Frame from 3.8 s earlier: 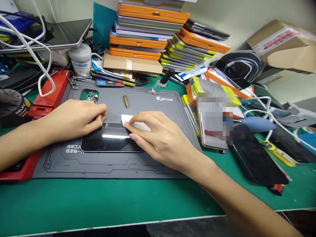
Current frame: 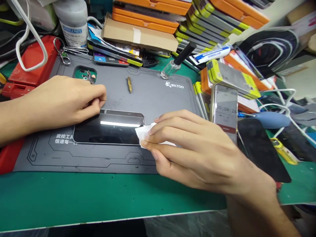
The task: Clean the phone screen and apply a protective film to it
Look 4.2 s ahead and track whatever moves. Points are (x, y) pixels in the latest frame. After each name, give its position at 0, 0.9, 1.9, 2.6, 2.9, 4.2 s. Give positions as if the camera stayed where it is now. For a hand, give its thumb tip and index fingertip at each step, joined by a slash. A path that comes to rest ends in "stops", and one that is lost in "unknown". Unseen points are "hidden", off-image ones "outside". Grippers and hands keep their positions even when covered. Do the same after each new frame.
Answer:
black smartphone: (110, 127) (110, 125) (113, 127) (117, 127) stops
white cleaning wipe: (147, 135) (157, 123) (142, 114) (145, 112) stops
left hand: (98, 103)/(95, 107) (91, 89)/(91, 94) (74, 141)/(94, 129) (69, 145)/(88, 134) (71, 146)/(92, 135) (67, 154)/(103, 134)
right hand: (150, 143)/(150, 155) (148, 122)/(138, 119) (137, 136)/(130, 118) (139, 137)/(132, 120) (139, 138)/(130, 119) (140, 136)/(133, 117)

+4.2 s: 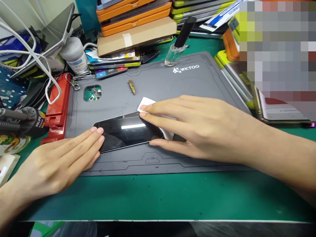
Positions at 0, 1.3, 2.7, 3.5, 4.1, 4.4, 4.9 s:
black smartphone: (127, 132) (126, 132) (122, 129) (123, 129) (121, 129) (123, 130) (124, 130)
white cleaning wipe: (151, 110) (149, 110) (140, 104) (219, 77) stops
left hand: (90, 162)/(112, 142) (90, 153)/(110, 141) (97, 142)/(92, 122) (101, 148)/(94, 115) (101, 146)/(92, 115) (99, 150)/(96, 118) (102, 152)/(101, 123)
right hand: (152, 136)/(141, 119) (152, 135)/(139, 125) (148, 125)/(137, 112) (162, 120)/(147, 96) (153, 138)/(145, 110) (158, 132)/(144, 107) (175, 113)/(153, 116)

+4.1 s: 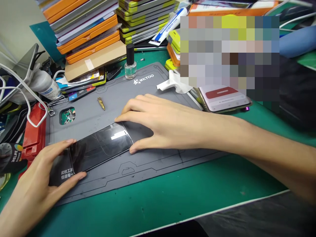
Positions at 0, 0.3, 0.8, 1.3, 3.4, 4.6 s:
black smartphone: (101, 147) (102, 148) (103, 148) (104, 148) (111, 152) (104, 153)
left hand: (80, 170)/(70, 141) (80, 175)/(73, 143) (82, 177)/(80, 147) (82, 176)/(81, 150) (94, 177)/(90, 148) (90, 139)/(80, 147)
right hand: (127, 151)/(117, 126) (129, 146)/(115, 124) (136, 127)/(123, 131) (141, 136)/(136, 144) (144, 142)/(131, 144) (122, 133)/(112, 137)

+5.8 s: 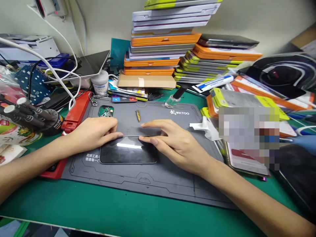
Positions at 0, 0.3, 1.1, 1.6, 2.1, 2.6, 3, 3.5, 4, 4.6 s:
black smartphone: (128, 150) (129, 150) (117, 152) (111, 153) (114, 156) (127, 152) stops
left hand: (123, 134)/(107, 135) (121, 130)/(109, 132) (112, 111)/(109, 127) (109, 106)/(109, 128) (112, 110)/(110, 132) (116, 117)/(112, 134) (123, 137)/(111, 134) stops
right hand: (151, 139)/(138, 139) (155, 139)/(140, 142) (113, 151)/(108, 145) (100, 175)/(100, 144) (102, 168)/(99, 158) (153, 157)/(143, 153) (166, 137)/(150, 147) (155, 151)/(142, 152) (165, 141)/(151, 148) (151, 165)/(137, 162)

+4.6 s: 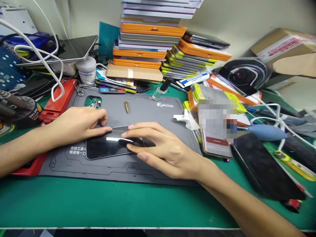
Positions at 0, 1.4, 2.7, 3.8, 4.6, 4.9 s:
left hand: (112, 129)/(97, 127) (111, 129)/(99, 126) (116, 128)/(99, 126) (113, 129)/(99, 126) (104, 118)/(97, 123) (105, 119)/(100, 122)
right hand: (138, 154)/(124, 153) (145, 151)/(136, 155) (158, 130)/(145, 141) (150, 145)/(143, 158) (140, 144)/(132, 131) (136, 148)/(129, 112)

